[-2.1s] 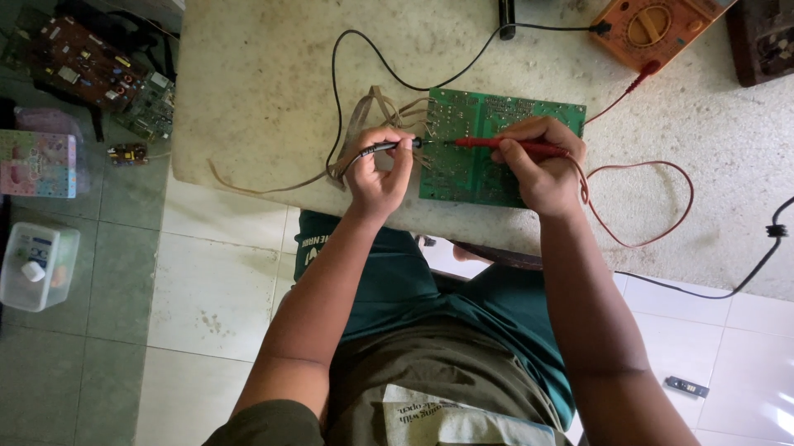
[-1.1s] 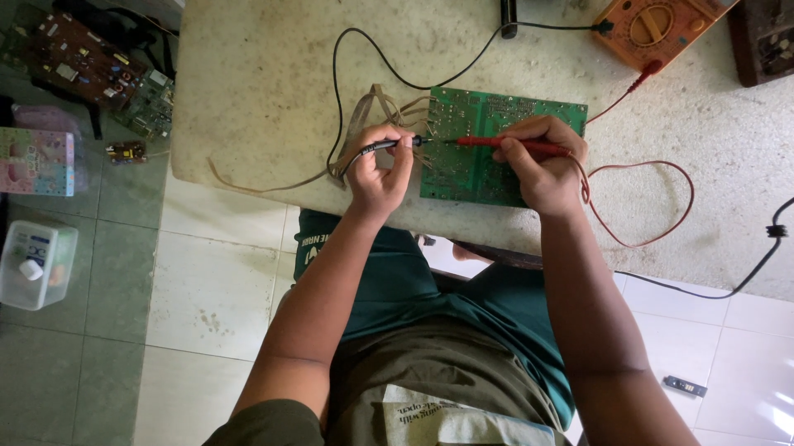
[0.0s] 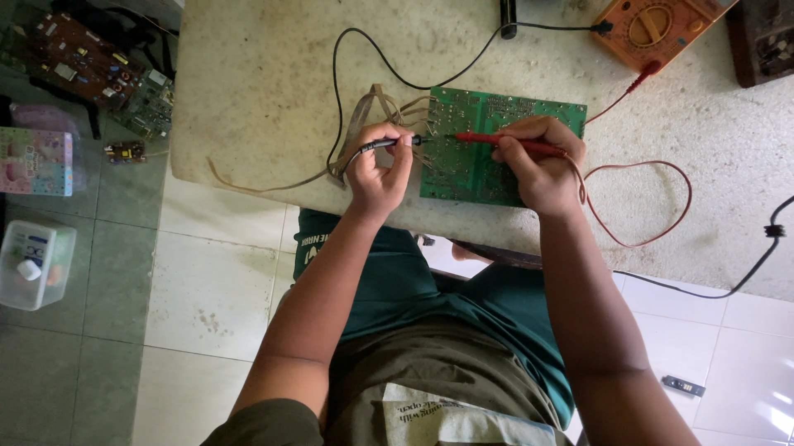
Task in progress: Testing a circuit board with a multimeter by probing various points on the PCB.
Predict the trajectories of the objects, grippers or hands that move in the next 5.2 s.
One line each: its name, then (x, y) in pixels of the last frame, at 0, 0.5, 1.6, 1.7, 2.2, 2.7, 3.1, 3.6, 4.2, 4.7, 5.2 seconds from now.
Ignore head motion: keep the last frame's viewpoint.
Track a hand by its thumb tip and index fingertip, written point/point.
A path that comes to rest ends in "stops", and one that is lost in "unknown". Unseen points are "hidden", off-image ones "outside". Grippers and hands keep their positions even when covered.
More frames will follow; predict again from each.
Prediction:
red multimeter probe: (511, 142) (512, 142) (513, 142) (512, 141) (520, 145) (521, 145) (521, 146) (524, 145) (604, 143) (592, 143) (589, 142)
right hand: (500, 137)/(506, 136) (501, 138)/(507, 137) (500, 139)/(506, 136) (500, 138)/(506, 137) (510, 138)/(520, 141) (511, 139)/(518, 141) (511, 140)/(515, 142) (516, 137)/(524, 142) (595, 139)/(612, 143) (580, 138)/(595, 140) (578, 136)/(592, 139)

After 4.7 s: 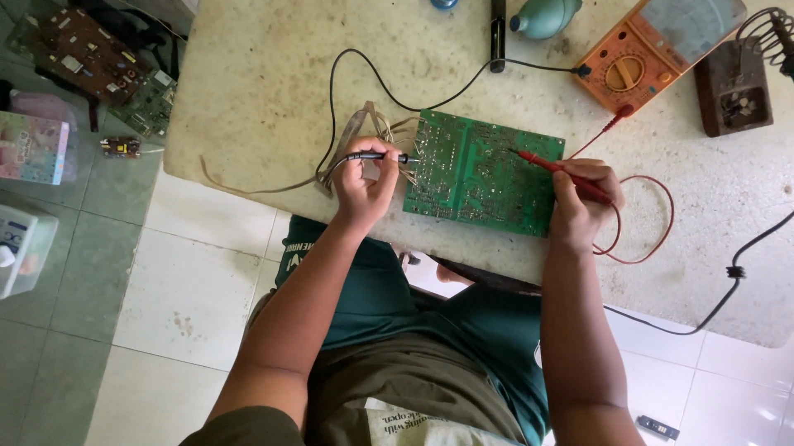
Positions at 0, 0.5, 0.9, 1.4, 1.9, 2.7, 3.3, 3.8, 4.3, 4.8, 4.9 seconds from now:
red multimeter probe: (566, 175) (563, 173) (570, 159) stops
black multimeter probe: (378, 156) (377, 156) (377, 156) (378, 155) (378, 155) (378, 154) (378, 155) (411, 156) stops
left hand: (395, 149)/(386, 152) (394, 150)/(385, 154) (395, 150)/(386, 154) (394, 150)/(385, 151) (393, 149)/(384, 153) (393, 149)/(384, 152) (395, 150)/(386, 152) (429, 155)/(418, 155) stops
right hand: (556, 169)/(569, 172) (553, 167)/(567, 170) (570, 155)/(599, 157) (574, 150)/(587, 150) stops

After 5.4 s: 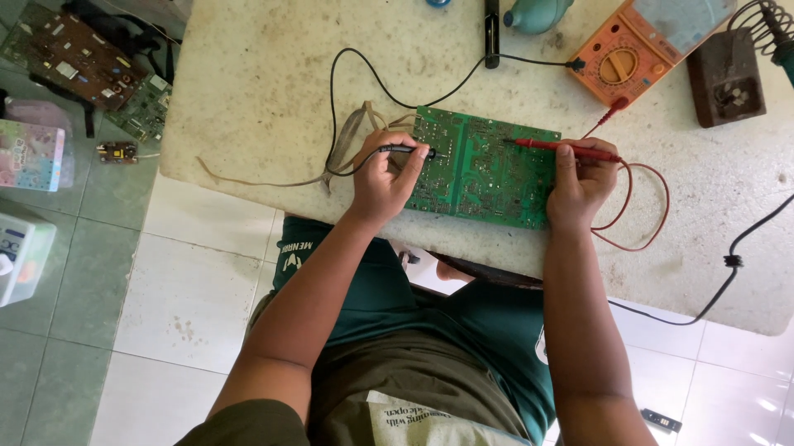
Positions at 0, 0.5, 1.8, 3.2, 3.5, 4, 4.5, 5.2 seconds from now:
red multimeter probe: (567, 149) (567, 148) (583, 164) stops
right hand: (568, 144)/(582, 146) (567, 143)/(581, 145) (586, 156)/(601, 161) stops

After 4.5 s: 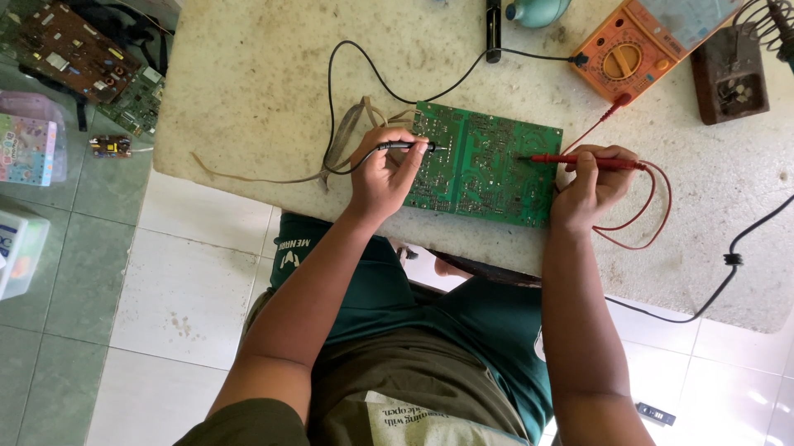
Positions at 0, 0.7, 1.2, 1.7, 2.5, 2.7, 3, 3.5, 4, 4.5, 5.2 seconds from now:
red multimeter probe: (587, 161) (587, 161) (587, 161) (588, 163) (574, 163) (573, 163) (574, 163) (575, 163) (575, 163) (576, 163) (567, 163)
right hand: (586, 150)/(600, 158) (587, 150)/(601, 157) (588, 150)/(603, 156) (590, 152)/(605, 159) (573, 152)/(590, 160) (573, 151)/(591, 159) (574, 152)/(591, 160) (573, 150)/(590, 159) (574, 150)/(590, 159) (574, 151)/(590, 160) (563, 154)/(581, 161)

